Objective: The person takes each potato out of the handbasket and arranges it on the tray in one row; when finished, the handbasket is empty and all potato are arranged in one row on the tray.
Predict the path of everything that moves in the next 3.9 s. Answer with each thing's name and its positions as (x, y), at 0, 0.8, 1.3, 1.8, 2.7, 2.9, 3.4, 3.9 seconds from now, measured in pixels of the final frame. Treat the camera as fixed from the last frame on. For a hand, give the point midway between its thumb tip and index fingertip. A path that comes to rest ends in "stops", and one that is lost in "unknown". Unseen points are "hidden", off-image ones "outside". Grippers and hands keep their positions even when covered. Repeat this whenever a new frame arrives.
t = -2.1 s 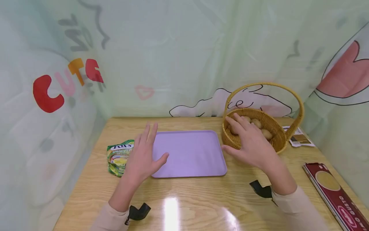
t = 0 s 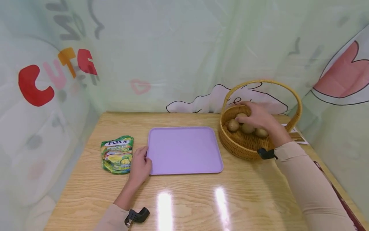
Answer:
brown potato: (233, 126) (233, 126) (232, 126) (231, 126) (238, 122) (240, 122) (238, 124) (225, 124)
right hand: (246, 110) (242, 115) (240, 122) (235, 124) (243, 121) (246, 122) (243, 124) (230, 124)

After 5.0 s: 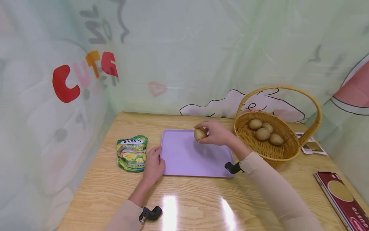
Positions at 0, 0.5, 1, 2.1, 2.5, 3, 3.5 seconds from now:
brown potato: (199, 134) (185, 135) (174, 134) (169, 135) stops
right hand: (205, 135) (190, 135) (179, 134) (179, 134) (190, 129) (204, 126) (225, 120)

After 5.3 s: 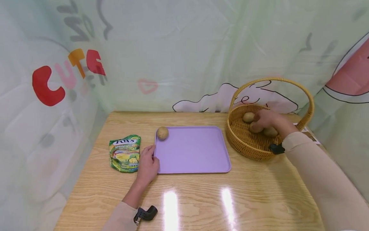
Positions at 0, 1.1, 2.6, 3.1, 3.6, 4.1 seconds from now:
brown potato: (255, 128) (250, 129) (236, 125) (219, 127) (200, 129) (190, 132)
right hand: (260, 124) (255, 126) (243, 125) (225, 128) (207, 130) (197, 131)

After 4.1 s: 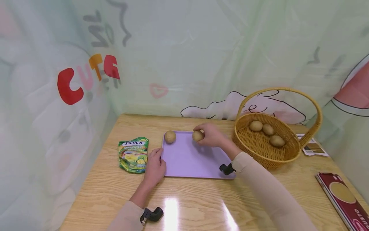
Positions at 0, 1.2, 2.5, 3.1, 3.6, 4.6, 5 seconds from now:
brown potato: (198, 136) (185, 136) stops
right hand: (204, 136) (191, 134) (210, 129) (235, 125) (254, 118) (260, 124) (255, 130)

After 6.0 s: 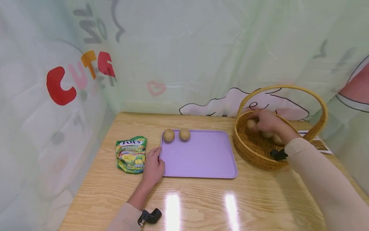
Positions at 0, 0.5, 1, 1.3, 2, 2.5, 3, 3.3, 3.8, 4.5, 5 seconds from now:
brown potato: (252, 124) (252, 122) (241, 123) (231, 123) (212, 128) (202, 131) (198, 134) stops
right hand: (257, 123) (257, 122) (246, 124) (237, 124) (218, 128) (209, 131) (204, 134) (203, 134) (209, 131) (228, 124) (245, 120)

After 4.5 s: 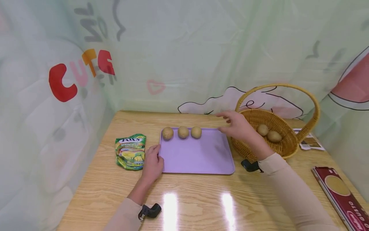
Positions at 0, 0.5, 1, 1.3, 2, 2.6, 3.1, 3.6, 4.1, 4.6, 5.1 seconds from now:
brown potato: (263, 130) (263, 130) (263, 130) (263, 130) (262, 130) (260, 129) (261, 124) (261, 123) (244, 126) (226, 129) (214, 130)
right hand: (225, 122) (242, 118) (255, 114) (258, 114) (266, 126) (264, 127) (265, 124) (265, 123) (250, 127) (231, 129) (220, 130)

